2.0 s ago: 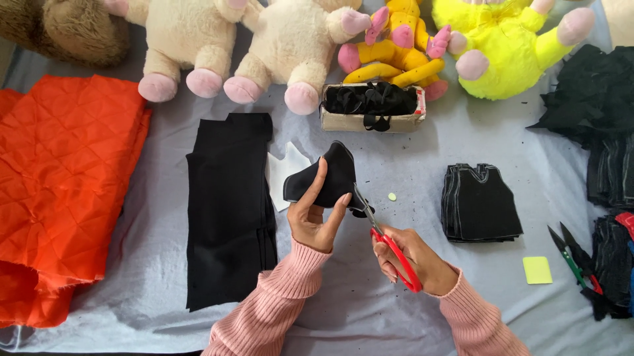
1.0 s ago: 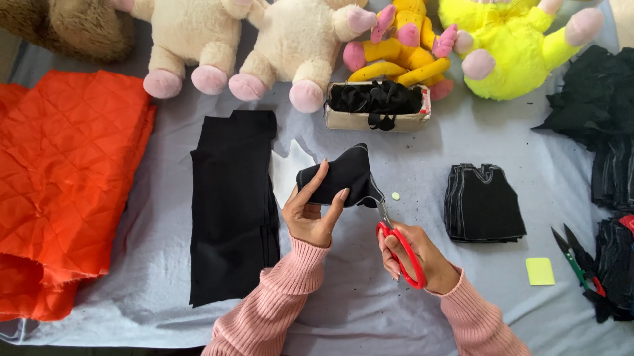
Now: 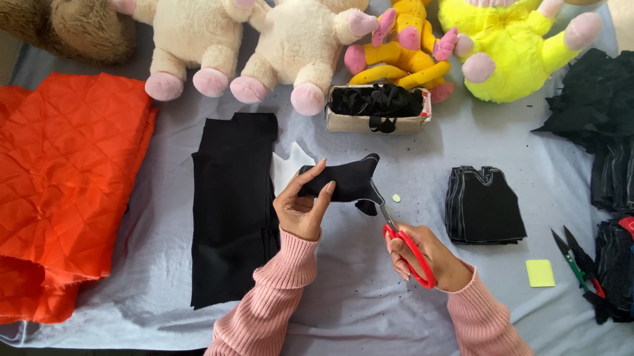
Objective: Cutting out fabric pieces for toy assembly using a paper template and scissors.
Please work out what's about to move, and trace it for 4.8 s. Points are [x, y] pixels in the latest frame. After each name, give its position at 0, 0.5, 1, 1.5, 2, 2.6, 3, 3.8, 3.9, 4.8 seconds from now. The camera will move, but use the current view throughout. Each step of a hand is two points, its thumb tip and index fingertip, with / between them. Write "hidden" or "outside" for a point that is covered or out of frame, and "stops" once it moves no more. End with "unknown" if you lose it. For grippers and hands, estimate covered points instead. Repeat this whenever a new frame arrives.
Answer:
red-handled scissors: [398, 237] [400, 238] [405, 234] [402, 250] [403, 254] [400, 254] [398, 255] [397, 254] [396, 254] [394, 248]
small black fabric piece with chalk outline: [343, 182] [346, 177] [354, 177] [348, 199] [346, 211] [347, 217] [348, 217] [347, 216] [348, 216] [348, 208]
left hand: [333, 185]/[319, 162] [344, 194]/[324, 162] [351, 203]/[334, 173] [342, 212]/[327, 150] [345, 224]/[347, 202] [352, 235]/[360, 201] [355, 237]/[363, 199] [354, 238]/[366, 202] [354, 237]/[366, 201] [362, 232]/[365, 184]
right hand: [393, 237]/[392, 253] [394, 233]/[389, 252] [402, 227]/[393, 249] [405, 257]/[405, 270] [400, 263]/[410, 272] [398, 269]/[403, 273] [396, 265]/[399, 272] [390, 267]/[397, 273] [388, 265]/[397, 271] [387, 267]/[395, 265]

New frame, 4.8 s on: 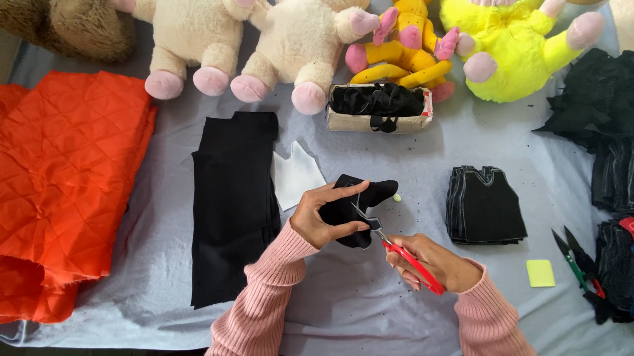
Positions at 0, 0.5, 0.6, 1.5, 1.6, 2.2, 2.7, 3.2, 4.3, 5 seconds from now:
small black fabric piece with chalk outline: [351, 209] [351, 208] [351, 208] [353, 202] [352, 201] [352, 199] [352, 199] [351, 195] [358, 204] [357, 203]
left hand: [364, 232]/[368, 185] [363, 233]/[367, 184] [363, 233]/[368, 184] [368, 227]/[365, 176] [370, 226]/[363, 176] [372, 221]/[357, 170] [372, 222]/[358, 172] [353, 212]/[356, 174] [359, 221]/[367, 176] [355, 219]/[367, 175]
right hand: [389, 268]/[396, 266] [392, 256]/[399, 266] [388, 260]/[398, 266] [386, 254]/[394, 264] [385, 254]/[393, 263] [378, 248]/[382, 262] [375, 250]/[379, 261] [377, 248]/[382, 257] stops

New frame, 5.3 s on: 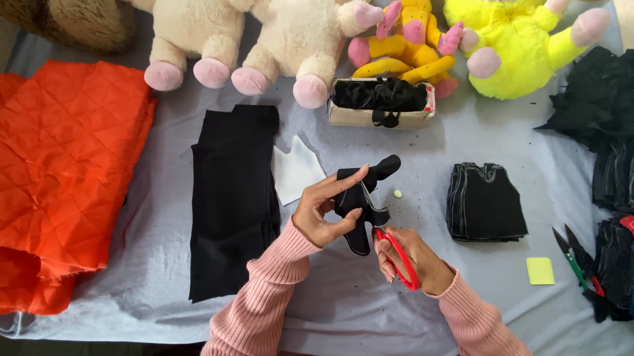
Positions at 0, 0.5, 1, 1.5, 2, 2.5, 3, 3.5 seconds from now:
red-handled scissors: [385, 238] [388, 240] [404, 242] [413, 232] [413, 231] [410, 228] stops
small black fabric piece with chalk outline: [358, 200] [356, 202] [349, 212] [350, 214] [355, 212] [357, 206] stops
left hand: [357, 217]/[367, 170] [354, 216]/[363, 171] [354, 217]/[368, 178] [357, 226]/[379, 180] [361, 231]/[385, 172] [362, 231]/[382, 165] [363, 232]/[383, 165] [364, 218]/[381, 150]
right hand: [380, 240]/[384, 256] [383, 244]/[387, 259] [403, 256]/[403, 262] [405, 244]/[413, 249] [404, 243]/[410, 247] [402, 240]/[405, 245] [404, 237]/[413, 246] [406, 234]/[416, 244]

